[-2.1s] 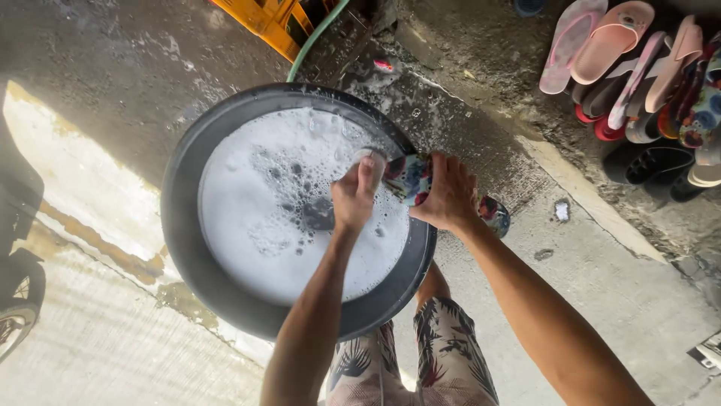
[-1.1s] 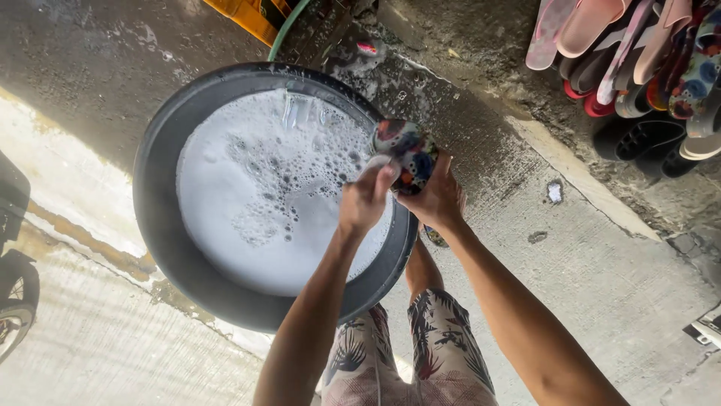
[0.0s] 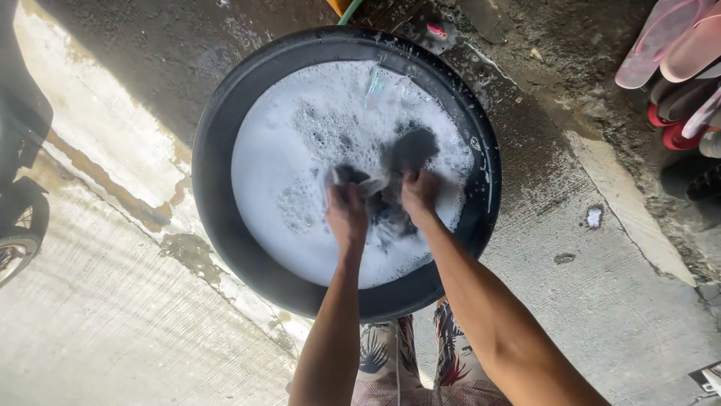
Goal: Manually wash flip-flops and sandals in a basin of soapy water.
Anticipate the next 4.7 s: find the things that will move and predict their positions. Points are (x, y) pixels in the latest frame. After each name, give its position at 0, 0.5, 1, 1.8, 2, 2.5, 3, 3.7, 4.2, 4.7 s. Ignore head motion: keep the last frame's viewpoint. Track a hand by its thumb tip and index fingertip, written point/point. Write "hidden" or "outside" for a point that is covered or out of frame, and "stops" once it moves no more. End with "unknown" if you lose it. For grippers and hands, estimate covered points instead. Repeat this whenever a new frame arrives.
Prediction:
colorful patterned slide sandal: (406, 175) (394, 170) (390, 188) (409, 188) (402, 174) (407, 153) (423, 166) (414, 191) (417, 194) (417, 199)
small scrub brush: (338, 180) (319, 209) (319, 209) hidden hidden hidden hidden hidden hidden hidden
left hand: (354, 186)/(350, 192) (391, 153)/(380, 144) (377, 128)/(372, 137) (408, 135)/(394, 143) (367, 110)/(372, 132) (373, 141)/(391, 139) (426, 205)/(417, 182) (397, 145)/(396, 126) (389, 160)/(395, 122) (395, 149)/(404, 123)
right hand: (405, 169)/(408, 179) (412, 158)/(417, 158) (405, 131)/(419, 129) (428, 132)/(428, 140) (411, 157)/(426, 143) (411, 184)/(418, 170) (451, 133)/(453, 146) (440, 150)/(440, 144) (428, 156)/(439, 146) (444, 156)/(441, 159)

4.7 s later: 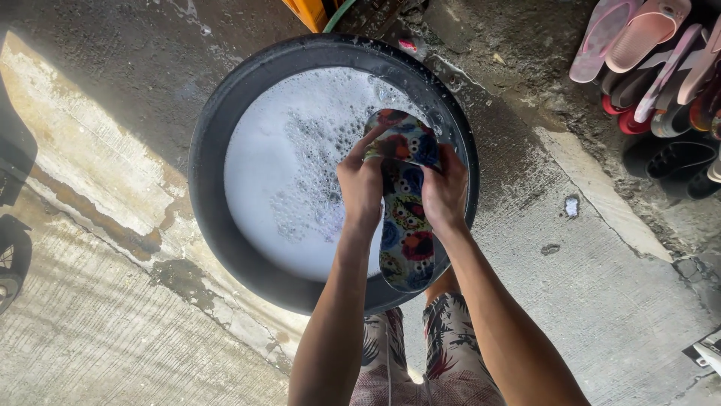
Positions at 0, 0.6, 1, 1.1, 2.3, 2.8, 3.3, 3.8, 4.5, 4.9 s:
colorful patterned slide sandal: (403, 198) (393, 209) (386, 197) (389, 199) (363, 220) (352, 333) (445, 220) (688, 219) outside outside
left hand: (378, 151)/(384, 126) (376, 179)/(377, 143) (376, 186)/(353, 171) (373, 190)/(350, 184) (346, 207)/(315, 188) outside/(284, 311) (474, 354)/(434, 286) (657, 291)/(622, 283) outside outside
right hand: (425, 155)/(422, 158) (395, 184)/(410, 158) (391, 202)/(399, 196) (395, 203)/(399, 203) (374, 222)/(401, 197) (370, 327)/(396, 285) (486, 265)/(469, 227) (720, 285)/(676, 271) outside outside

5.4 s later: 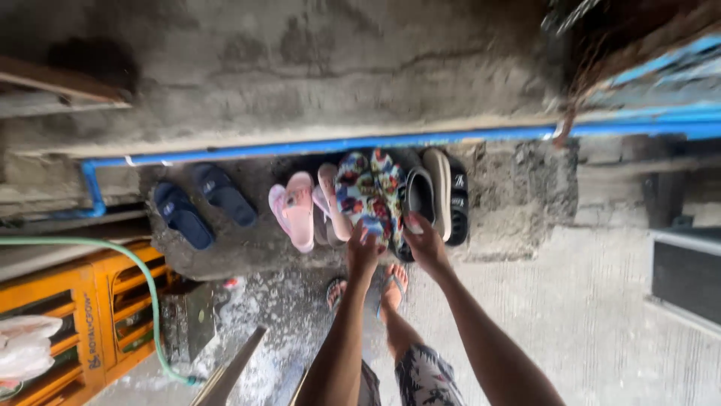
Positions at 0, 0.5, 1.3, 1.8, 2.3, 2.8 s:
left hand: (372, 231)/(362, 217) (310, 246)/(309, 233) (320, 253)/(323, 240) (208, 313)/(217, 301) (183, 341)/(194, 333) (210, 271)/(218, 268)
right hand: (404, 229)/(412, 212) (416, 243)/(416, 227) (460, 227)/(455, 218) (331, 254)/(332, 248) (266, 285)/(270, 281) (253, 246)/(258, 244)

